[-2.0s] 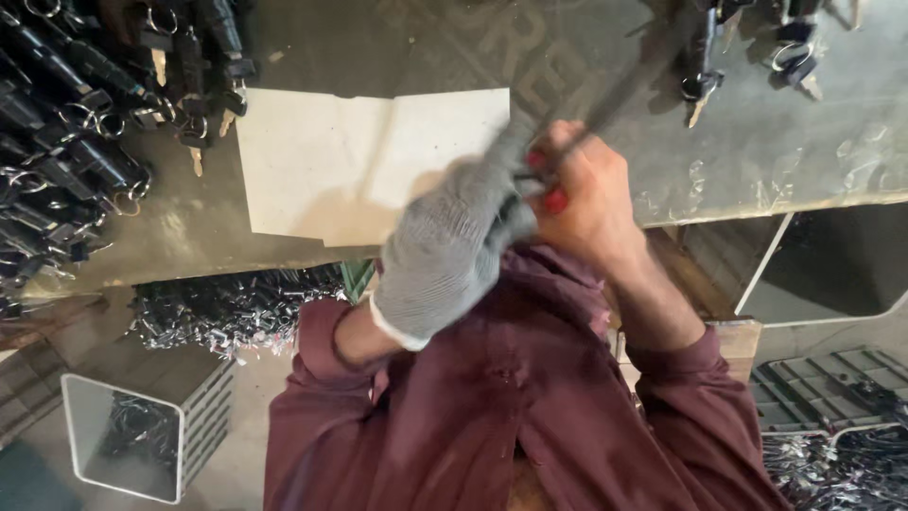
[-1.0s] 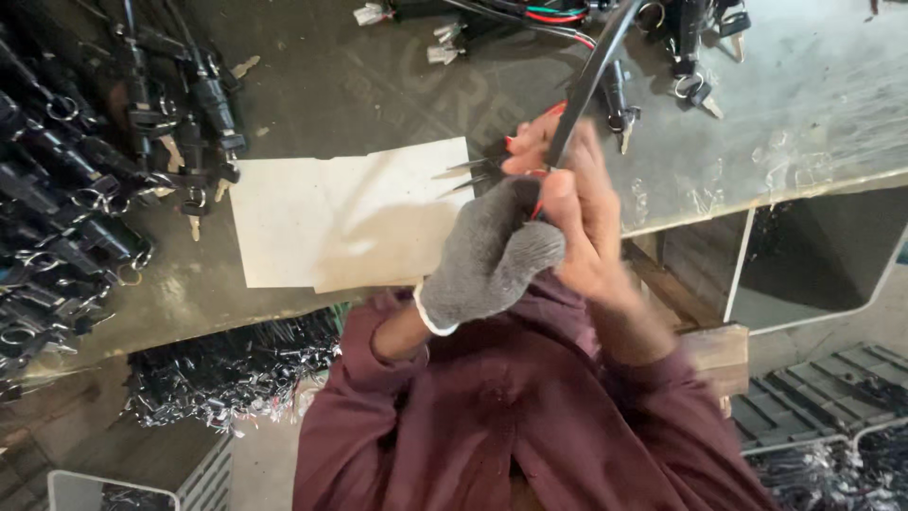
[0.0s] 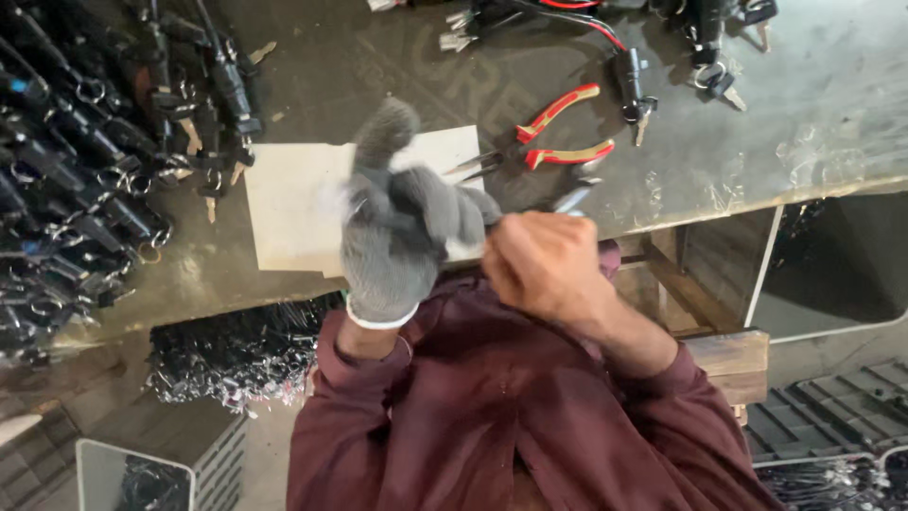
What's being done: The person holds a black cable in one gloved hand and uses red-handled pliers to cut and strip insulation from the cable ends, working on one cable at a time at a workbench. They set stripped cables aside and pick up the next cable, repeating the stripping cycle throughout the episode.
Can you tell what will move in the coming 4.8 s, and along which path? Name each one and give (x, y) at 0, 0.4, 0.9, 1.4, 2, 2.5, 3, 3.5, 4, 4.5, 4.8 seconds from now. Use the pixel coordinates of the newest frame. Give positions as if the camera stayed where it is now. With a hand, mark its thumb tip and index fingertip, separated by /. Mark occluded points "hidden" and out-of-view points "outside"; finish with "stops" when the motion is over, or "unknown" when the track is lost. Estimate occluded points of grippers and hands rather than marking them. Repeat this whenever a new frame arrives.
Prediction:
red-handled pliers: (531, 148) (531, 148) (531, 148) (531, 148) (531, 148) (531, 148) (531, 148) (531, 148) (531, 148) (541, 188) (518, 209)
black cable with key switch: (497, 223) (490, 217) (543, 304) (488, 164) (403, 247) (442, 197) (461, 193) (460, 189) (425, 141) (502, 169) (508, 196)
left hand: (374, 203)/(415, 150) (432, 210)/(419, 172) (561, 297)/(558, 272) (446, 224)/(481, 207) (488, 246)/(467, 223) (500, 244)/(488, 204) (499, 241)/(509, 194) (501, 233)/(503, 223) (430, 191)/(445, 160) (452, 224)/(480, 189) (470, 237)/(481, 192)
right hand: (491, 242)/(493, 229) (499, 230)/(502, 217) (540, 298)/(525, 286) (627, 137)/(630, 96) (507, 228)/(500, 192) (511, 236)/(504, 200) (497, 232)/(488, 232) (502, 247)/(476, 239) (483, 233)/(520, 134) (508, 201)/(510, 167) (475, 204)/(513, 184)

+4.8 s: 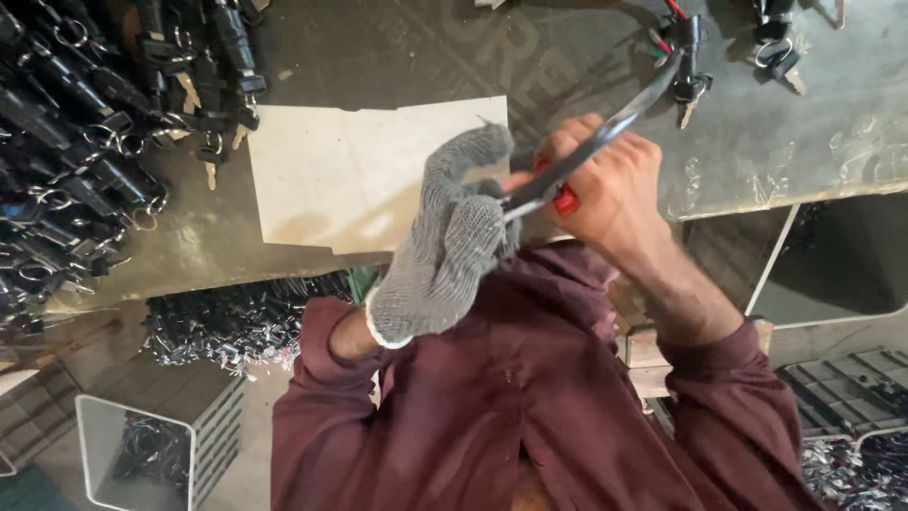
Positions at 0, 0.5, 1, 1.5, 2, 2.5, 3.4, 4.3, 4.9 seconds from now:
red-handled pliers: (553, 192) (549, 195) (564, 204) (555, 201) (556, 184) (555, 128) stops
black cable with key switch: (546, 177) (537, 162) (557, 168) (561, 157) (564, 180) hidden hidden hidden hidden
black cable with key switch: (684, 31) (684, 31) (684, 31) (684, 31) (684, 31) (632, 113) (516, 297) (681, 281) (464, 174)
left hand: (501, 221)/(515, 171) (525, 231)/(491, 148) (533, 235)/(510, 157) (499, 201)/(501, 154) (509, 242)/(506, 162) (427, 142)/(340, 79) (514, 203)/(543, 175) (615, 306)/(625, 301) (513, 191)/(500, 157)
right hand: (504, 182)/(549, 162) (531, 198)/(548, 166) (541, 210)/(565, 178) (537, 208)/(559, 183) (531, 178)/(545, 157) unknown

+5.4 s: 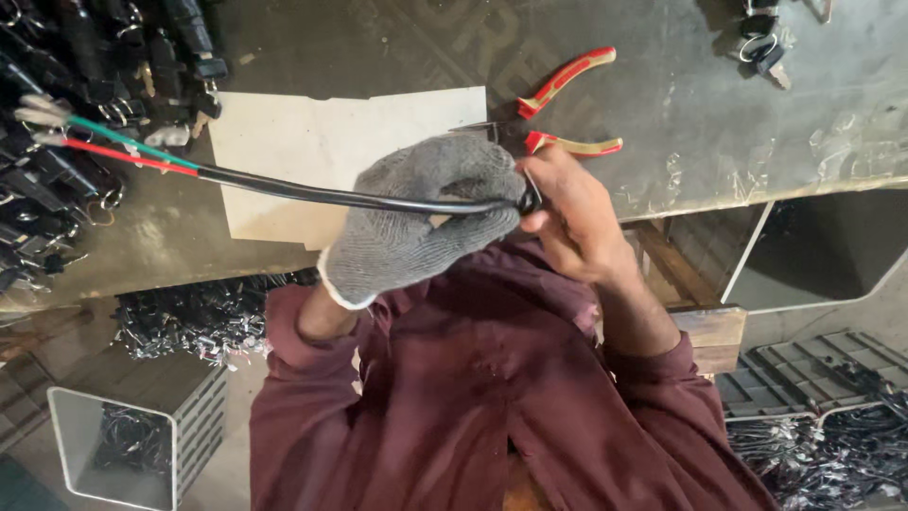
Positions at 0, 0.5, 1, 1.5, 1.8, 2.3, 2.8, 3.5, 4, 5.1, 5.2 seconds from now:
red-handled pliers: (533, 125) (533, 125) (533, 125) (533, 125) (533, 125) (548, 121) (540, 187) (542, 202) (533, 197) (544, 132) (544, 132)
black cable with key switch: (418, 206) (439, 141) (499, 113) (439, 248) (486, 135) (499, 134) (568, 175) (545, 164) (554, 165) (143, 1) (143, 1)
left hand: (512, 219)/(499, 176) (497, 192)/(489, 153) (511, 188)/(508, 131) (506, 265)/(515, 233) (504, 199)/(508, 167) (475, 182)/(486, 158) (487, 210)/(505, 170) (498, 220)/(477, 161) (499, 242)/(493, 164) (435, 147)/(396, 66) (511, 159)/(477, 67)
right hand: (523, 209)/(518, 166) (507, 202)/(510, 154) (524, 193)/(509, 191) (516, 255)/(467, 218) (500, 209)/(493, 158) (526, 149)/(571, 90) (508, 177)/(537, 159) (515, 192)/(545, 172) (493, 191)/(528, 171) unknown

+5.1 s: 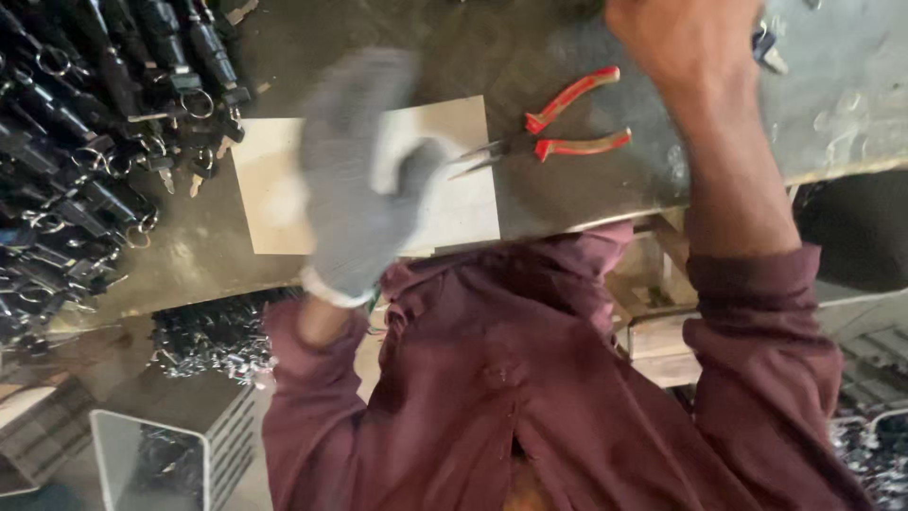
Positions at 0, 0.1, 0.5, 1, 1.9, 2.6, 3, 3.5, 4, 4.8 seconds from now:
black cable with key switch: hidden (678, 8) (571, 126) (470, 223) (487, 218) (413, 223) (410, 210) (406, 221) (435, 187) (475, 176)
left hand: (437, 156)/(394, 82) (508, 162)/(469, 78) (486, 211)/(501, 191) (420, 198)/(445, 169) (520, 215)/(511, 182) (484, 261)/(475, 225) (499, 227)/(476, 196) (488, 220)/(462, 204) (508, 229)/(478, 185) (519, 251)/(528, 204)

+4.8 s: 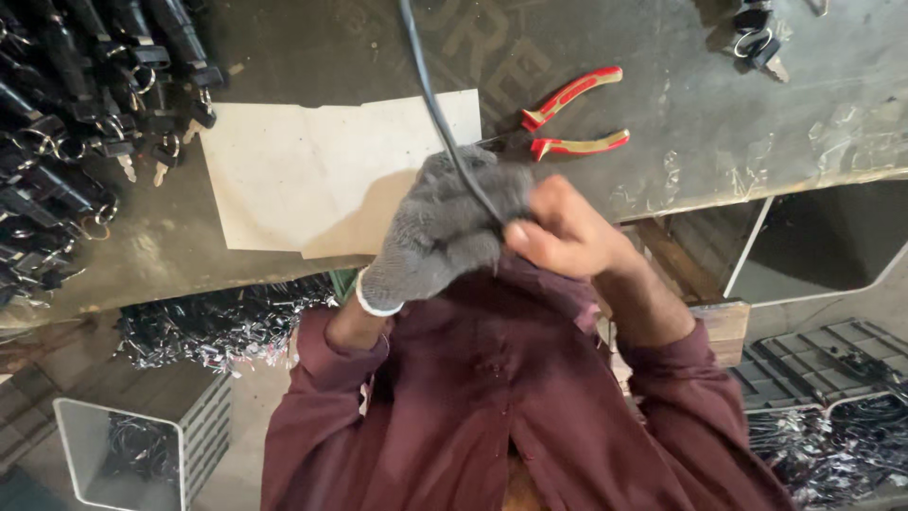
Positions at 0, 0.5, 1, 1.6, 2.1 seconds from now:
red-handled pliers: (539, 133) (539, 133) (623, 128) (539, 191) (538, 208)
black cable with key switch: (465, 173) (489, 144) (525, 153) (542, 186) (525, 179)
left hand: (511, 255)/(521, 207) (482, 184)/(492, 142) (468, 198)/(488, 184) (492, 280)/(476, 180) (484, 226)/(465, 184)
right hand: (502, 239)/(490, 236) (508, 180)/(516, 125) (580, 146)/(585, 114) (487, 185)/(532, 165) (516, 193)/(546, 186)

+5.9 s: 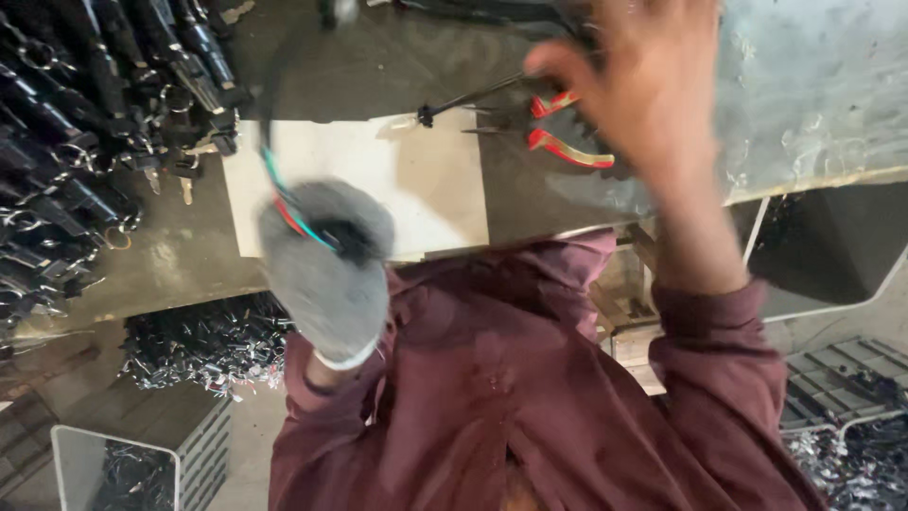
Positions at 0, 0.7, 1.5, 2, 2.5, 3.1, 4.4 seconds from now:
red-handled pliers: (542, 122) (542, 122) (542, 122) (542, 122) (542, 122) (542, 122) (603, 140)
black cable with key switch: (277, 185) (467, 252) (597, 269) (416, 180) (406, 240) (441, 193) (484, 160)
left hand: (373, 233)/(392, 199) (476, 215)/(483, 201) (572, 298)/(576, 273) (477, 192)/(464, 161) (501, 232)/(484, 208) (513, 241)/(515, 183) (466, 216)/(476, 182)

